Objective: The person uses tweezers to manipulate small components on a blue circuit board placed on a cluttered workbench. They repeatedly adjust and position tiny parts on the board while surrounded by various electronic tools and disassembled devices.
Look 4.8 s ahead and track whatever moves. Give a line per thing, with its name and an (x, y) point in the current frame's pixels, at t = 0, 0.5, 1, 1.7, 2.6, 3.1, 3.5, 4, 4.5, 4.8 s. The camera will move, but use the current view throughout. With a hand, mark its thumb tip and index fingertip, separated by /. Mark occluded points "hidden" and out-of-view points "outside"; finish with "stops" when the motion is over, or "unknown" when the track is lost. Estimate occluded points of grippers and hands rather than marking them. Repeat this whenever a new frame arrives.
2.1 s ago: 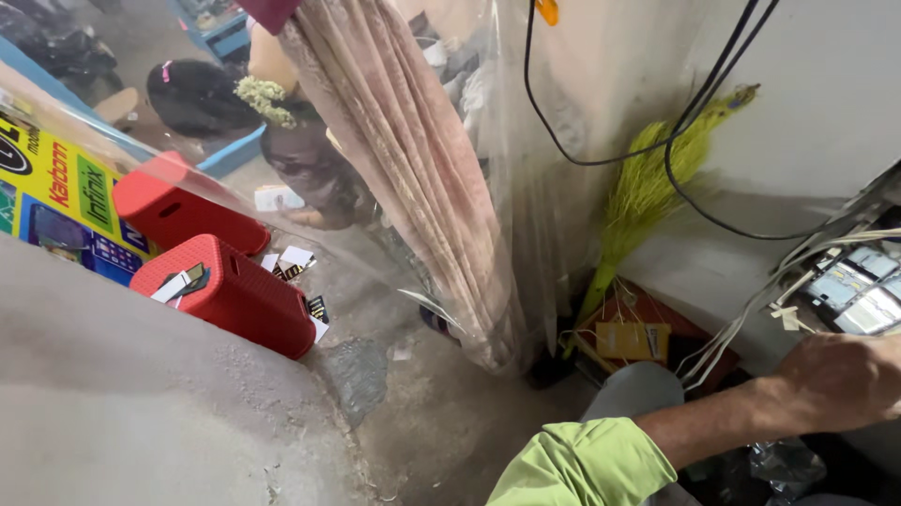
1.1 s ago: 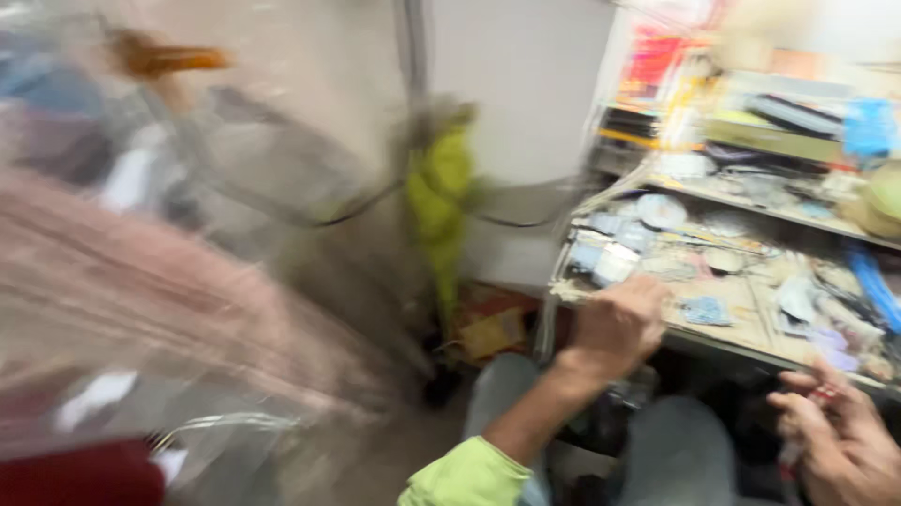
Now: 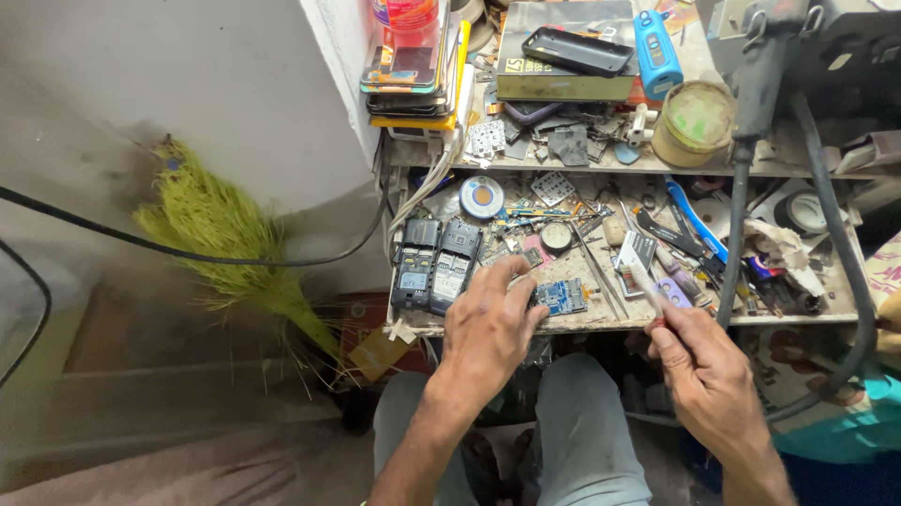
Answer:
red and white toothbrush: (657, 312) (651, 308) (678, 261) (681, 246) stops
metal tweezers: (604, 281) (604, 281) (604, 281) (604, 281) (631, 233) hidden hidden hidden hidden hidden
left hand: (543, 311)/(533, 283) (543, 308)/(532, 281) (545, 307)/(532, 286) (495, 323)/(492, 299) (470, 331)/(474, 329) (487, 349)/(478, 326) (475, 391)/(475, 366) (472, 400)/(475, 376) (491, 384)/(495, 363) (506, 371)/(509, 352)
right hand: (660, 335)/(655, 301) (653, 319)/(654, 285) (680, 283)/(690, 263) (607, 275)/(620, 264) (628, 255)/(632, 236) (458, 326)/(466, 304) (394, 370)/(403, 349) (364, 395)/(371, 375) (371, 390)/(377, 374) (401, 380)/(406, 367)

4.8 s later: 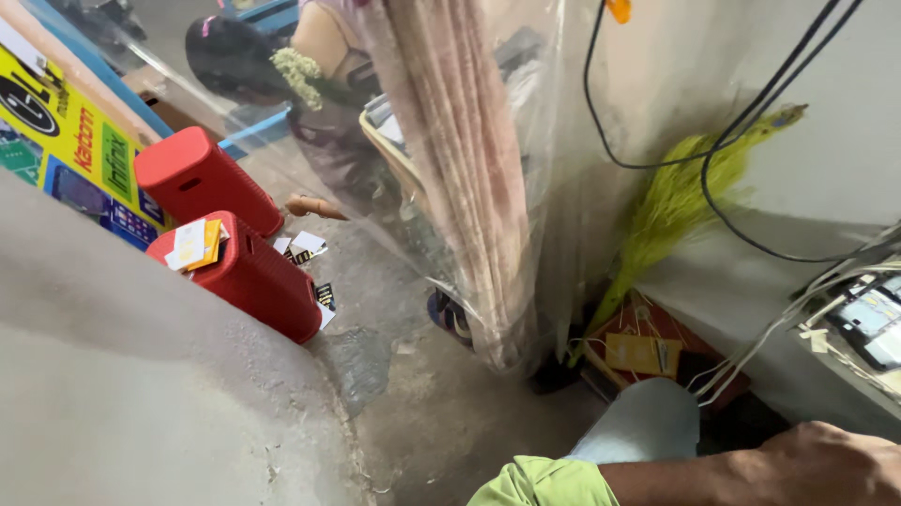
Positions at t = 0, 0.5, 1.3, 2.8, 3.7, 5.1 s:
left hand: (900, 502)/outside outside outside outside outside outside
right hand: (775, 395)/(781, 391) outside outside outside stops

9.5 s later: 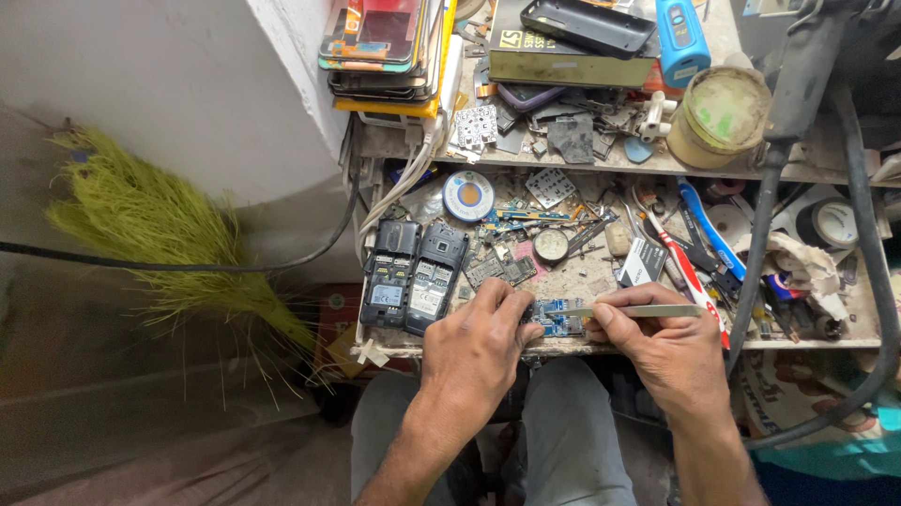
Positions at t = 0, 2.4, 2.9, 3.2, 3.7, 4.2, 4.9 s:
metal tweezers: (629, 311) hidden hidden hidden (651, 330) stops

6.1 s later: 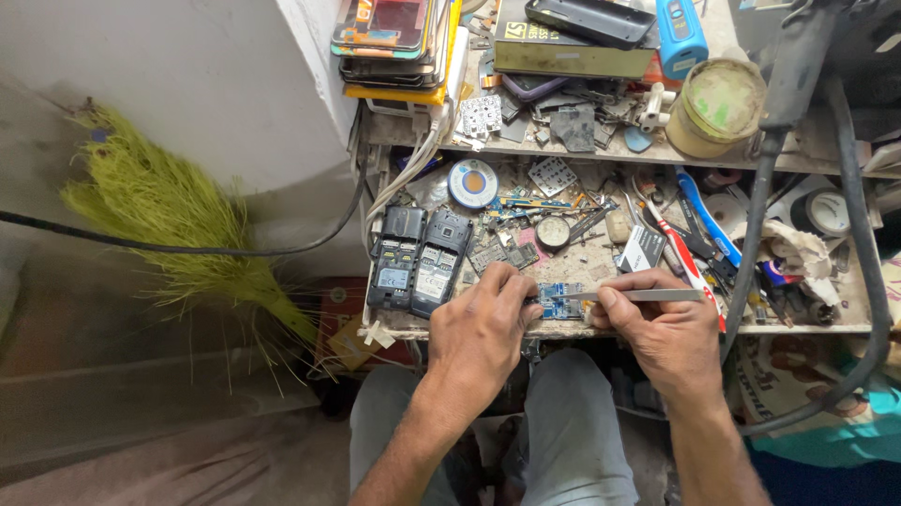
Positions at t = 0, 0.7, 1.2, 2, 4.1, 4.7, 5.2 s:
left hand: (541, 308)/(530, 291) (541, 309)/(530, 292) (541, 310)/(530, 293) (541, 309)/(530, 292) (618, 319)/(616, 294) (557, 329)/(547, 306) (557, 323)/(548, 306)
right hand: (608, 291)/(606, 288) (606, 292)/(604, 287) (604, 293)/(602, 286) (603, 292)/(600, 283) (612, 294)/(605, 296) (623, 305)/(619, 300) (620, 303)/(618, 299)

